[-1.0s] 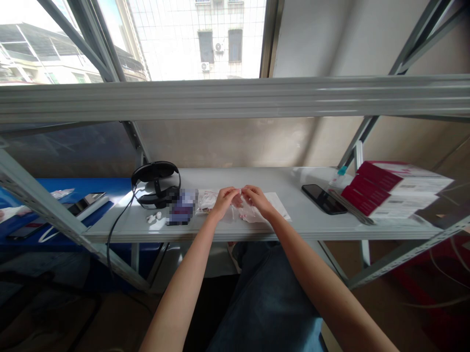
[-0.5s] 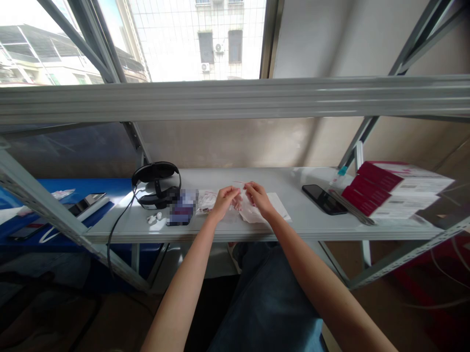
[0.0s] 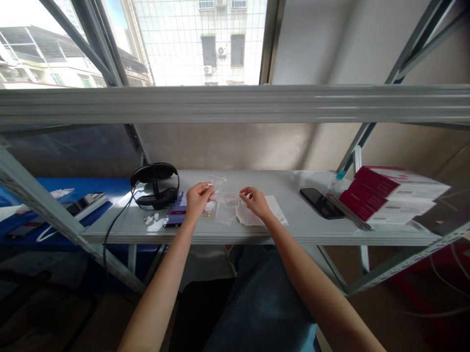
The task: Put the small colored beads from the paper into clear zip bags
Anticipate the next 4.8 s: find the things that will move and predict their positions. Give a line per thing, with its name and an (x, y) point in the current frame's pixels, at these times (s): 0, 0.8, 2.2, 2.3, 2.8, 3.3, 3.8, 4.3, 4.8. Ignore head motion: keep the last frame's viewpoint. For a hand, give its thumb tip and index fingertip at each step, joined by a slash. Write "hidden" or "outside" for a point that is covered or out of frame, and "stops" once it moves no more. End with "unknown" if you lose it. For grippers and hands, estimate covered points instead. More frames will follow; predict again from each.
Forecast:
clear zip bag: (216, 187) hidden (208, 204) stops
clear zip bag: (226, 210) (225, 209) (243, 200) stops
left hand: (215, 188)/(213, 187) (221, 199)/(218, 195) (246, 204)/(242, 193) (246, 204)/(242, 193) (252, 209)/(244, 194) (251, 207)/(244, 198) (253, 210)/(244, 197) stops
right hand: (241, 194)/(240, 194) (231, 202)/(232, 199) (248, 192)/(247, 196) (248, 193)/(247, 198) (244, 199)/(244, 200) (245, 197)/(244, 198) (255, 200)/(251, 196) (254, 204)/(248, 199) (254, 205)/(248, 198)

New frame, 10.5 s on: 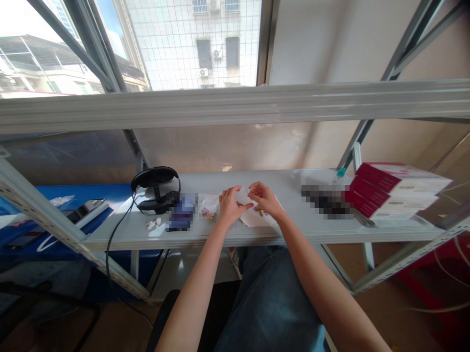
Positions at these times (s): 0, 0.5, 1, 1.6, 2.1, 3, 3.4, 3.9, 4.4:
clear zip bag: (243, 198) (239, 195) (239, 200) (240, 203) (242, 206) (237, 193) (210, 200) (213, 203) hidden
left hand: (251, 205)/(241, 188) (243, 194)/(236, 186) (235, 189)/(237, 193) (236, 193)/(237, 199) (240, 196)/(239, 204) (231, 187)/(230, 192) (208, 193)/(205, 189) (218, 203)/(212, 196) (219, 207)/(215, 204)
right hand: (251, 195)/(250, 189) (249, 191)/(248, 186) (244, 195)/(247, 202) (246, 192)/(246, 201) (244, 195)/(247, 204) (248, 187)/(244, 193) (248, 189)/(247, 194) (235, 209)/(235, 203) (229, 219)/(231, 215)

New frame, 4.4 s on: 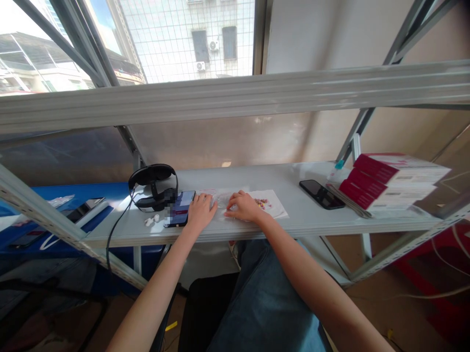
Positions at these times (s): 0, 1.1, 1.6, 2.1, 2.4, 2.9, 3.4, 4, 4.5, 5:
clear zip bag: (224, 204) (248, 177) (248, 177) (236, 175) (230, 180) (228, 182) (237, 194) (241, 195) stops
left hand: (216, 203)/(213, 199) (231, 212)/(235, 207) (233, 201)/(236, 199) (229, 180)/(229, 182) (229, 184)/(227, 184) (229, 185)/(229, 185) (238, 193)/(242, 189) (254, 200)/(243, 180) (252, 199)/(244, 183) (252, 200)/(244, 185)
right hand: (226, 214)/(228, 210) (261, 176)/(261, 181) (261, 177)/(261, 180) (250, 186)/(248, 187) (244, 205)/(246, 193) (248, 206)/(246, 193) (242, 188)/(241, 192) (250, 192)/(249, 197) (256, 190)/(253, 190) (255, 199)/(254, 199)

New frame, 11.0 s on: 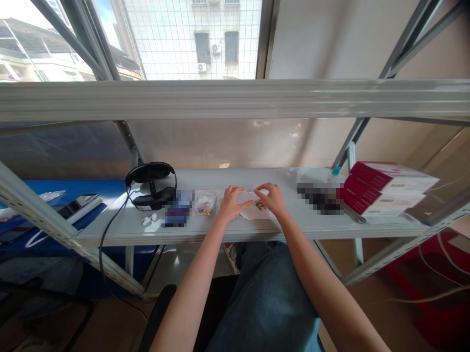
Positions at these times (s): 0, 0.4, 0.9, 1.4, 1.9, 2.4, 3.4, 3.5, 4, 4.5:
left hand: (252, 202)/(245, 190) (252, 202)/(245, 190) (253, 202)/(245, 190) (253, 202)/(246, 190) (250, 200)/(244, 188) (249, 195)/(240, 185) (240, 187)/(241, 193) (239, 188)/(241, 193) (242, 191)/(243, 195) (242, 191)/(243, 195)
right hand: (255, 191)/(255, 191) (258, 195)/(256, 193) (259, 206)/(261, 206) (255, 195)/(256, 197) (245, 194)/(245, 198) (254, 184)/(251, 184) (253, 188)/(251, 179) (252, 189)/(250, 180) (249, 193)/(245, 184) (249, 191)/(245, 182)

